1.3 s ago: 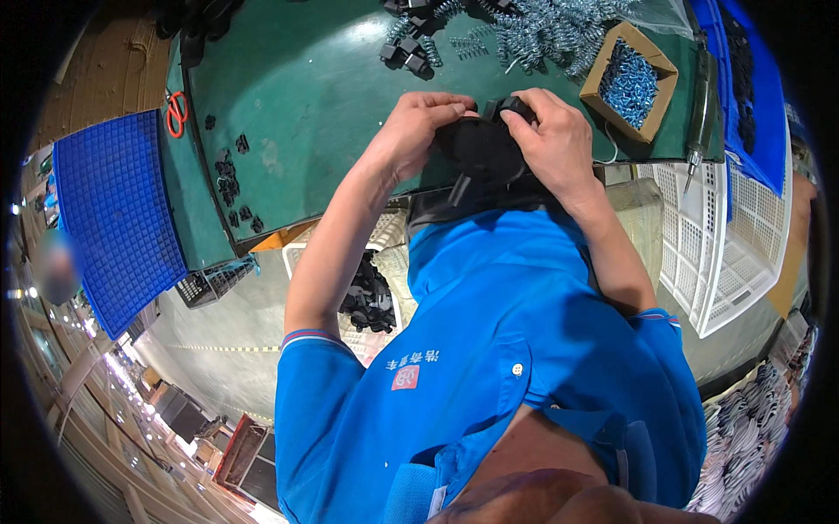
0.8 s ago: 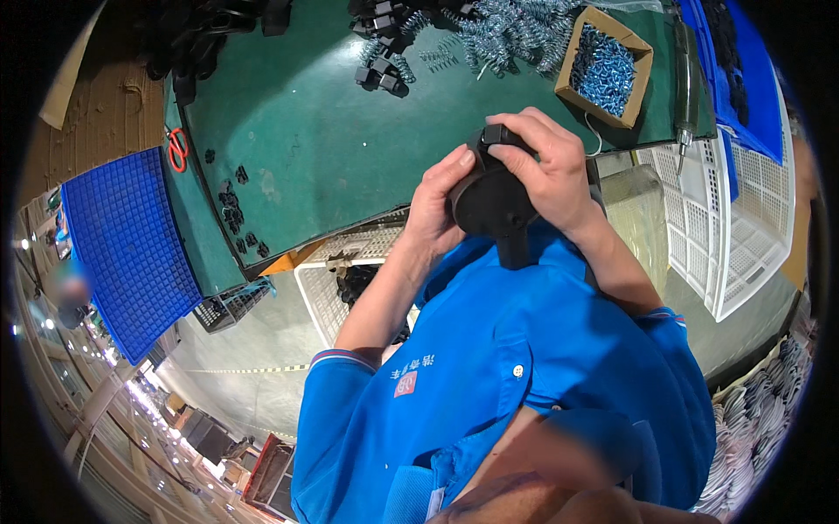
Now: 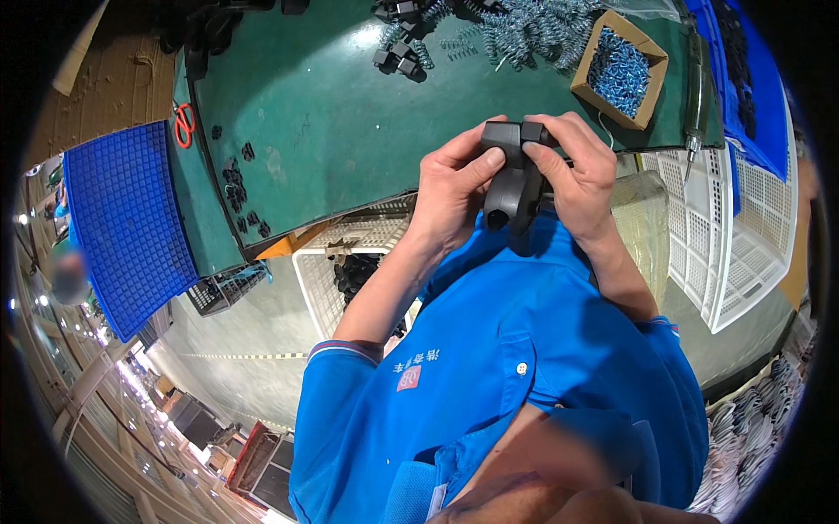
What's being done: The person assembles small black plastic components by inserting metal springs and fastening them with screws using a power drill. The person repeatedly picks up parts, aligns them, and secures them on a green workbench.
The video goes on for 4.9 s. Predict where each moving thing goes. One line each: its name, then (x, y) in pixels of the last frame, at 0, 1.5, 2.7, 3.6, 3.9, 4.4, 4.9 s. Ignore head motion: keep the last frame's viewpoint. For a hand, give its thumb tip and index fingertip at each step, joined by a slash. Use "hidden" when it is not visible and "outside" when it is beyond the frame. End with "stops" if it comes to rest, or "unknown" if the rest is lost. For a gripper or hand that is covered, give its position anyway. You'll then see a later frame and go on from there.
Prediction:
black plastic round joint housing: (509, 181) (457, 140) (454, 140) (460, 130) stops
dark green power drill: (696, 89) (696, 89) (697, 95) (631, 45) (611, 39) (604, 33) (601, 34)
small black plastic block: (532, 132) (499, 113) (512, 118) (519, 110) hidden hidden hidden
small blue screw: (686, 178) (686, 178) hidden (522, 119) (511, 113) (509, 112) hidden
left hand: (499, 148)/(500, 118) (498, 130)/(489, 95) (500, 136)/(502, 107) (510, 128)/(503, 107) stops
right hand: (529, 144)/(531, 125) (516, 112)/(504, 98) (683, 89)/(712, 90) (587, 27)/(580, 11) (563, 29)/(559, 29) (556, 32)/outside (555, 51)/(560, 7)

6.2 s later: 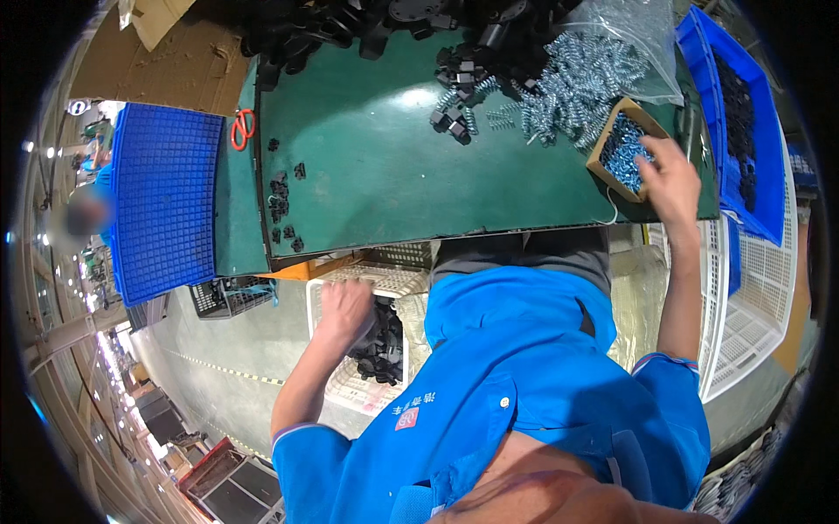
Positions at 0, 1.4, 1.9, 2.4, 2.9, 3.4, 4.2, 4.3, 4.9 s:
black plastic round joint housing: hidden (502, 179) (515, 193) stops
small black plastic block: hidden hidden hidden hidden hidden (455, 130) (540, 165) (541, 168) (539, 178)
metal coil spring: hidden (503, 119) (502, 119) (534, 136) (538, 166) (538, 166) hidden hidden hidden
left hand: (373, 292)/(366, 281) (522, 219)/(535, 196) (499, 127)/(494, 119) (526, 145)/(529, 128) (515, 162)/(519, 140) (452, 141)/(461, 125) (536, 178)/(538, 157) (536, 182)/(538, 161) (531, 189)/(530, 171)
right hand: (646, 160)/(649, 144) (679, 267)/(680, 266) (673, 255)/(673, 254) (680, 255)/(679, 252) (683, 258)/(685, 258) (686, 259)/(689, 259) (682, 257)/(684, 258) (682, 258)/(684, 258) (698, 246)/(714, 240)

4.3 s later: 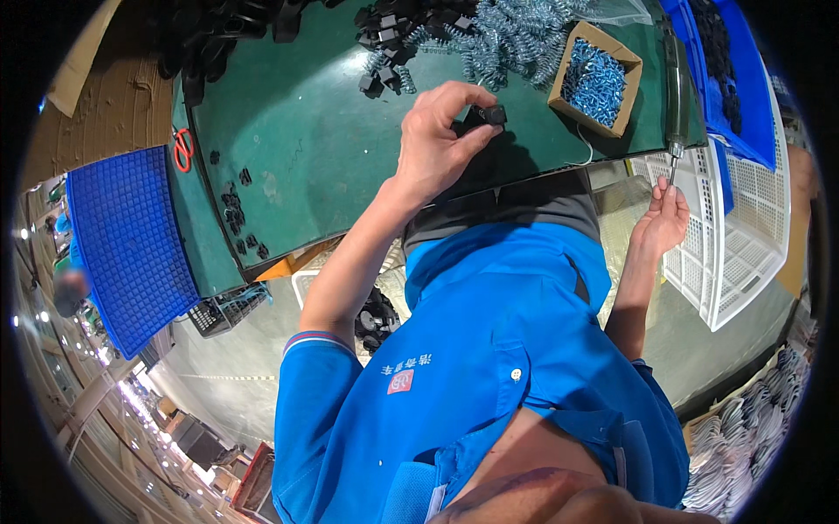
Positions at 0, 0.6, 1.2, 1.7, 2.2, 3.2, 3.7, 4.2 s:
black plastic round joint housing: (475, 145) (471, 148) (472, 144) (476, 154) (482, 192) (473, 207) (486, 203) (488, 187)
small black plastic block: (492, 115) (490, 127) (521, 119) (497, 105) (485, 124) (472, 145) (485, 143) (499, 136)
metal coil spring: hidden hidden (492, 114) (480, 120) (466, 127) hidden hidden hidden
left hand: (489, 133)/(486, 109) (484, 141)/(478, 122) (479, 138)/(452, 97) (476, 129)/(466, 114) (448, 145)/(476, 132) (446, 151)/(481, 144) (457, 151)/(488, 136) (464, 146)/(486, 126)
right hand: (671, 188)/(672, 189) (688, 179)/(705, 171) (514, 130)/(518, 117) (484, 111)/(495, 99) (477, 140)/(484, 118) (460, 159)/(474, 144) (472, 156)/(495, 146) (496, 148)/(506, 132)

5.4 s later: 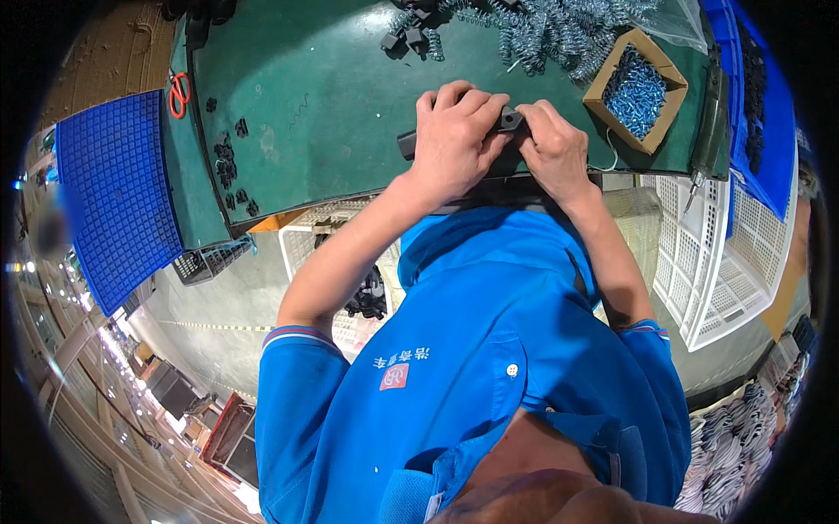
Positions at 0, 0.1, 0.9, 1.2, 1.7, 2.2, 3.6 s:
black plastic round joint housing: (459, 135) (456, 134) (455, 126) (455, 124) (461, 125) (460, 127) (368, 181)
dark green power drill: (711, 121) (711, 121) (717, 129) (703, 122) (629, 77) (640, 76) (710, 126)
small blue screw: (686, 208) (686, 208) (678, 208) (573, 167) (505, 120) (511, 119) hidden
left hand: (503, 139)/(506, 97) (498, 139)/(505, 100) (506, 129)/(502, 103) (504, 132)/(504, 102) (510, 132)/(505, 106) (512, 132)/(508, 105) (379, 187)/(364, 169)
right hand: (527, 130)/(519, 112) (526, 133)/(518, 115) (707, 109)/(712, 107) (709, 99)/(715, 54) (580, 70)/outside (597, 69)/outside (707, 108)/(724, 103)

